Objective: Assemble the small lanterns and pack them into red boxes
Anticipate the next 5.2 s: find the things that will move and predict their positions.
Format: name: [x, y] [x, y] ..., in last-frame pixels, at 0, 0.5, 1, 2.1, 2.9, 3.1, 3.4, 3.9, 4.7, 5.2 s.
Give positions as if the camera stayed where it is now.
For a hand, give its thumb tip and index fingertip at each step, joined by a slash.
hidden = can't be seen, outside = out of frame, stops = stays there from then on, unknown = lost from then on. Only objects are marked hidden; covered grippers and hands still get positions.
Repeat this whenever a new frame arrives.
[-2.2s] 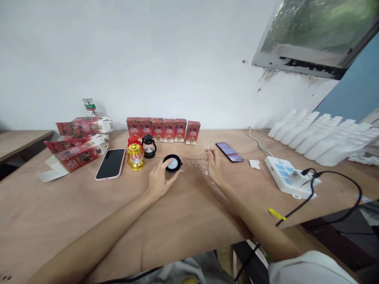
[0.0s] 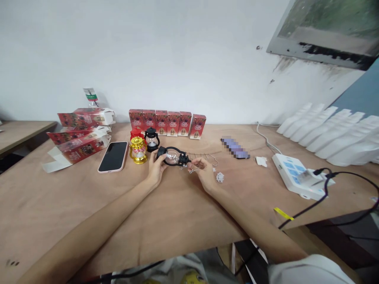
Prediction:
small black lantern: [173, 156] [174, 156] [175, 160] [184, 164] [185, 166] [186, 168] [186, 166] [180, 166] [188, 168] [189, 167]
red cardboard lantern box: [82, 150] [82, 150] [82, 150] [82, 150] [82, 150] [82, 150] [82, 150] [82, 150] [86, 145] [115, 128]
thin wire lantern handle: [192, 163] [192, 164] [191, 166] [201, 159] [201, 160] [202, 161] [205, 154] hidden hidden hidden
left hand: [167, 155]/[161, 153] [168, 156]/[161, 153] [166, 154]/[168, 154] [181, 167]/[177, 161] [183, 172]/[182, 162] [183, 174]/[182, 164] [187, 177]/[184, 162] [186, 177]/[182, 165] [95, 146]/[84, 134] unknown
right hand: [187, 163]/[193, 164] [188, 164]/[193, 164] [185, 171]/[190, 169] [204, 161]/[203, 160] [205, 162]/[200, 162] [201, 163]/[199, 163] [204, 150]/[208, 154] [181, 177]/[181, 181] [183, 169]/[182, 148] [164, 145]/[153, 132]

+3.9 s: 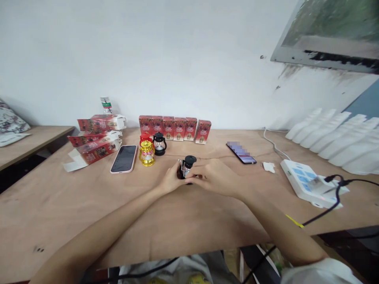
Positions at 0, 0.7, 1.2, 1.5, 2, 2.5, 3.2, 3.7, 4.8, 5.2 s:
small black lantern: [187, 168] [194, 171] [195, 169] stops
red cardboard lantern box: [98, 153] [101, 147] [128, 132] [163, 113] [173, 125] [181, 120] [176, 111] [184, 129] [181, 129] [180, 129]
left hand: [192, 179]/[188, 168] [109, 149]/[100, 138] unknown
right hand: [187, 178]/[187, 182] [189, 171]/[188, 152] [172, 148]/[164, 136] [175, 128]/[172, 113] [181, 138]/[184, 138] [186, 130]/[187, 130] [199, 119]/[186, 123] [207, 126]/[197, 142] [187, 128]/[189, 124] [187, 131]/[189, 121]

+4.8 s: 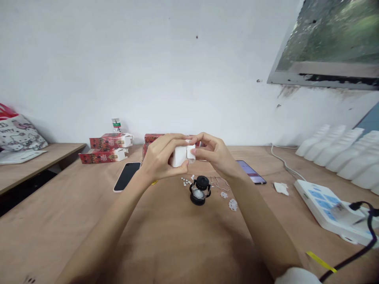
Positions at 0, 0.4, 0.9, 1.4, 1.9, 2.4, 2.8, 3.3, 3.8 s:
small black lantern: [200, 190] [200, 190] [200, 190] [200, 190] [193, 190] [201, 158] [200, 156] [195, 162] [193, 166]
red cardboard lantern box: [183, 153] [182, 154] [179, 156] [163, 157] [179, 165] [186, 184] [188, 183] stops
left hand: [186, 159]/[190, 147] [189, 163]/[191, 148] [181, 150]/[181, 140] [170, 147]/[162, 133] [186, 171]/[176, 153] [191, 185]/[181, 163] [194, 185]/[183, 163] [195, 183]/[185, 165] [196, 186]/[188, 163]
right hand: [190, 150]/[191, 146] [189, 154]/[192, 143] [180, 159]/[178, 145] [176, 184]/[166, 162] [197, 181]/[188, 177] [201, 141]/[199, 137] [199, 143]/[199, 141] [195, 149]/[189, 153] [193, 174]/[186, 165]

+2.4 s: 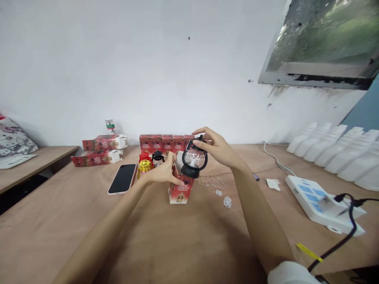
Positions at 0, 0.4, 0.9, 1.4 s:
small black lantern: [194, 158] [193, 155] [189, 161] [187, 166]
right hand: [193, 141]/[192, 137] [192, 143]/[193, 140] [189, 149]/[183, 153] [188, 174]/[180, 165]

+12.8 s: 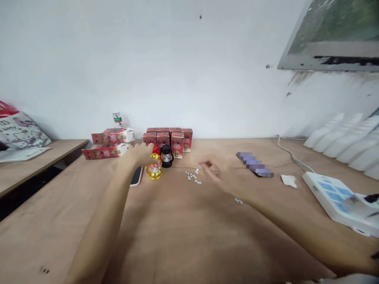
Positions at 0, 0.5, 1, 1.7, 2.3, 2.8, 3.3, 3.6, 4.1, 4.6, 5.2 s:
small gold lantern: [154, 166] [164, 167] [175, 172] [178, 186] [180, 191] [178, 187] [171, 183] [174, 184] [179, 191] [172, 182] [175, 184]
silver button battery: hidden hidden [193, 174] [187, 190] [184, 192] hidden hidden hidden hidden hidden hidden
silver button battery: hidden hidden hidden hidden hidden hidden hidden [190, 177] [184, 188] hidden hidden
left hand: [157, 160]/[152, 150] [161, 166]/[157, 159] [174, 185]/[173, 173] [181, 193]/[175, 179] [177, 190]/[177, 180] [176, 189]/[175, 178] [176, 185]/[174, 174] [176, 187]/[176, 178] [179, 190]/[181, 183] [177, 185]/[174, 178] [177, 188]/[176, 178]

